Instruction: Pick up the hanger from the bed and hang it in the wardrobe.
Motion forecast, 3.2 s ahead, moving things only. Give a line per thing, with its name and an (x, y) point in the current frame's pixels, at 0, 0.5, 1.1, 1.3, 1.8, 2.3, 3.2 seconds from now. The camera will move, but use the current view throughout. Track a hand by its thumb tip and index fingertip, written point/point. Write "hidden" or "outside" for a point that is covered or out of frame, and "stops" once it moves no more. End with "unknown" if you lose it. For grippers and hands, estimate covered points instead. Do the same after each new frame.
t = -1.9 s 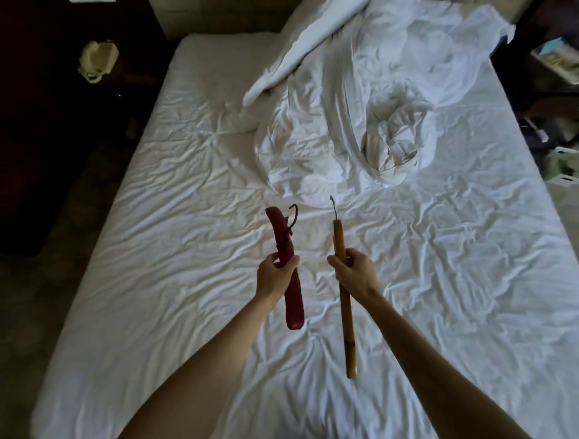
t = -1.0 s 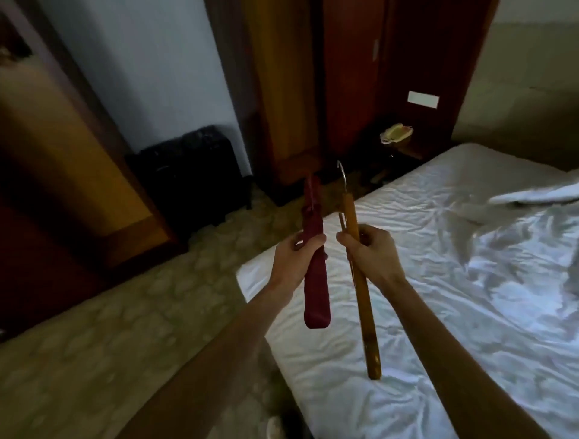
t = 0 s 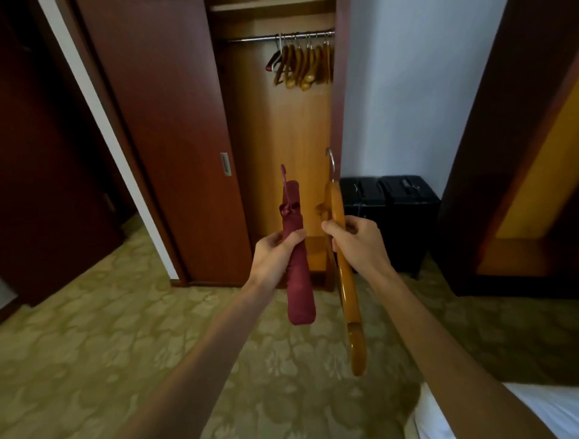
red padded hanger: (296, 249) (277, 160) (239, 114) (236, 96) (248, 62) (261, 58) (264, 64)
wooden hanger with bar: (344, 267) (300, 166) (254, 121) (248, 103) (260, 66) (269, 64) (270, 70)
left hand: (306, 231)/(305, 236) (283, 148)/(282, 155) (241, 102)/(243, 110) (238, 86)/(239, 92) (250, 53)/(249, 57) (262, 50)/(261, 54) (264, 56)/(264, 60)
right hand: (323, 222)/(324, 232) (288, 146)/(289, 151) (245, 103)/(246, 109) (239, 86)/(241, 93) (255, 51)/(257, 57) (264, 49)/(268, 55) (267, 59)/(271, 63)

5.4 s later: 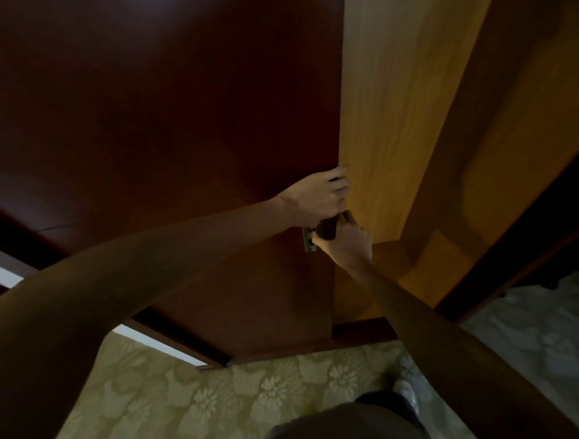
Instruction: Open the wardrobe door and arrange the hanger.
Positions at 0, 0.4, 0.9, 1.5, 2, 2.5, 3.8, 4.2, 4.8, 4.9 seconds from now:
dark red front sliding wardrobe door: (190, 154) (193, 147) (230, 153) (285, 160) stops
dark red rear sliding wardrobe door: hidden hidden hidden (35, 191) (48, 209) (46, 213) (106, 184) (144, 179) (212, 173) (222, 171)
left hand: (323, 206)/(330, 191) (326, 210)/(338, 196) (357, 211)/(366, 205) (160, 239)/(145, 254) (81, 254)/(74, 254) (80, 248)/(69, 256) (169, 234)/(146, 236) (200, 229)/(170, 231) (250, 221)/(220, 223) (259, 219)/(229, 221)
right hand: (311, 235)/(330, 216) (316, 233)/(335, 223) (346, 229)/(367, 222) (225, 256)/(246, 265) (111, 266)/(119, 262) (129, 257)/(133, 257) (159, 244)/(187, 253) (192, 239)/(220, 248) (241, 232)/(269, 240) (250, 231)/(277, 239)

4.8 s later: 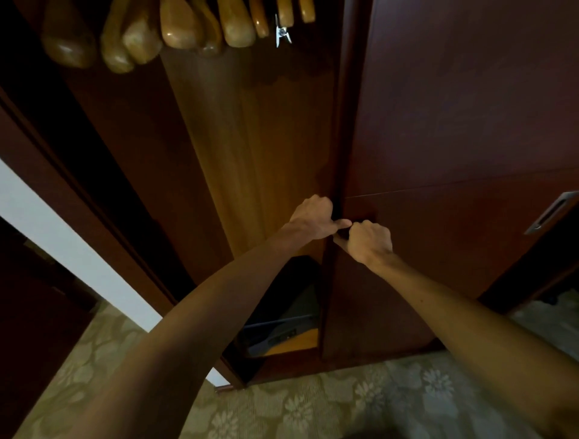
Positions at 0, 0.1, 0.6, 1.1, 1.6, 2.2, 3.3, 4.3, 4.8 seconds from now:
dark red rear sliding wardrobe door: (342, 172) (350, 172) (384, 167) (407, 162) (412, 158) (416, 131) (393, 113) stops
slim reddish-brown wooden hanger: (260, 18) (260, 18) (260, 18) (260, 18) (260, 18) (260, 18) (260, 18) outside outside
wide pale worn wooden hanger: (236, 23) (236, 23) (236, 23) (236, 23) (236, 23) (236, 23) (236, 23) outside outside
left hand: (350, 221)/(323, 223) (358, 220)/(331, 221) (388, 215)/(368, 215) (409, 211)/(382, 212) (413, 210)/(386, 213) (397, 203)/(376, 210) outside outside outside
right hand: (333, 233)/(357, 242) (341, 232)/(364, 241) (367, 228)/(390, 238) (391, 225)/(415, 238) (395, 224)/(419, 237) (388, 219)/(395, 228) outside (215, 15)/outside outside

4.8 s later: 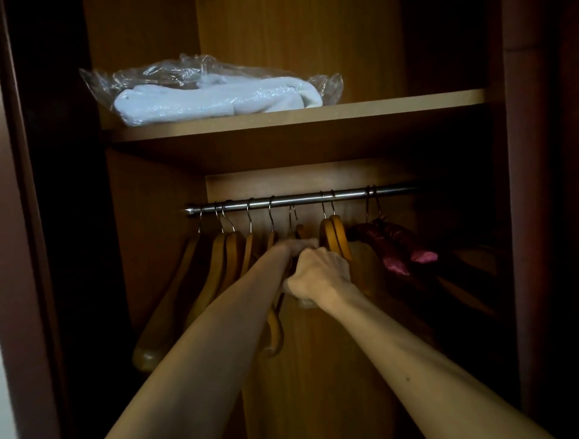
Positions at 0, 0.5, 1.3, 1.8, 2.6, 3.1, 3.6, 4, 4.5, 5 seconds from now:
slim reddish-brown wooden hanger: (301, 235) (317, 337) outside outside outside outside outside (303, 388) (291, 298) (294, 275)
wide pale worn wooden hanger: (293, 258) (307, 352) outside outside outside outside outside outside (324, 313) (316, 271)
left hand: (326, 249)/(313, 256) (341, 344)/(331, 349) outside outside outside outside (310, 336)/(308, 366) (299, 279)/(293, 305) (286, 232)/(287, 255) (290, 217)/(287, 232)
right hand: (288, 280)/(306, 268) (302, 406)/(324, 378) outside outside outside outside (318, 401)/(327, 402) (305, 344)/(308, 341) (308, 259)/(318, 269) (297, 234)/(315, 233)

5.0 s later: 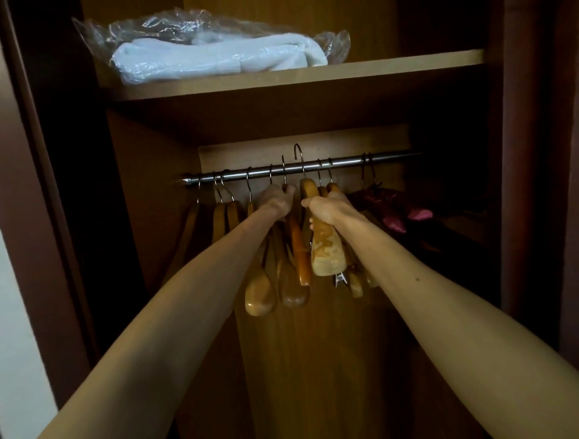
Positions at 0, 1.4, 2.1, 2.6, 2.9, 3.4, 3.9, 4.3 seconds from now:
wide pale worn wooden hanger: (322, 231) (322, 266) stops
wooden hanger with metal clips: (346, 253) (338, 237) (332, 221) (356, 294) (340, 343) (313, 424) (349, 420) outside
wooden hanger with metal clips: (357, 249) (349, 223) (342, 217) (369, 295) (353, 344) (326, 428) (362, 417) outside
left hand: (290, 185)/(286, 200) (348, 202)/(333, 213) (352, 203)/(334, 203) unknown
right hand: (300, 199)/(315, 199) (331, 257)/(356, 232) (347, 241)/(357, 225) (370, 330)/(382, 305) (350, 431)/(375, 369) outside/(388, 380) outside/(371, 430) outside

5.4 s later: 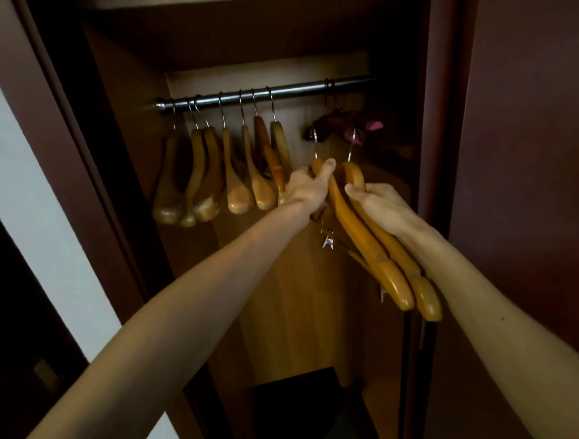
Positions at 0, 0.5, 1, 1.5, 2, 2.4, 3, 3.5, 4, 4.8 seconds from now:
wooden hanger with metal clips: (357, 231) (318, 165) (301, 159) (310, 162) (298, 170) (293, 147) stops
wooden hanger with metal clips: (387, 237) (348, 167) (335, 151) (331, 159) (311, 146) stops
pair of red padded satin hangers: (344, 127) (344, 127) (344, 127) (344, 127) (368, 123) (354, 117) (354, 118) (352, 147) (364, 245) (315, 299)
left hand: (331, 160)/(328, 177) (306, 105)/(305, 123) (294, 99)/(293, 115) (297, 116)/(293, 124) (294, 118)/(290, 126) (346, 102)/(336, 117) (356, 98)/(349, 115) (361, 130)/(357, 141) (384, 236)/(368, 247) (299, 318)/(313, 293)
right hand: (348, 183)/(340, 202) (315, 126)/(319, 138) (309, 113)/(313, 122) (307, 130)/(311, 136) (328, 106)/(333, 104) (342, 138)/(366, 113) (351, 124)/(364, 118) (354, 153)/(367, 147) (369, 275)/(382, 242) (333, 313)/(324, 275)

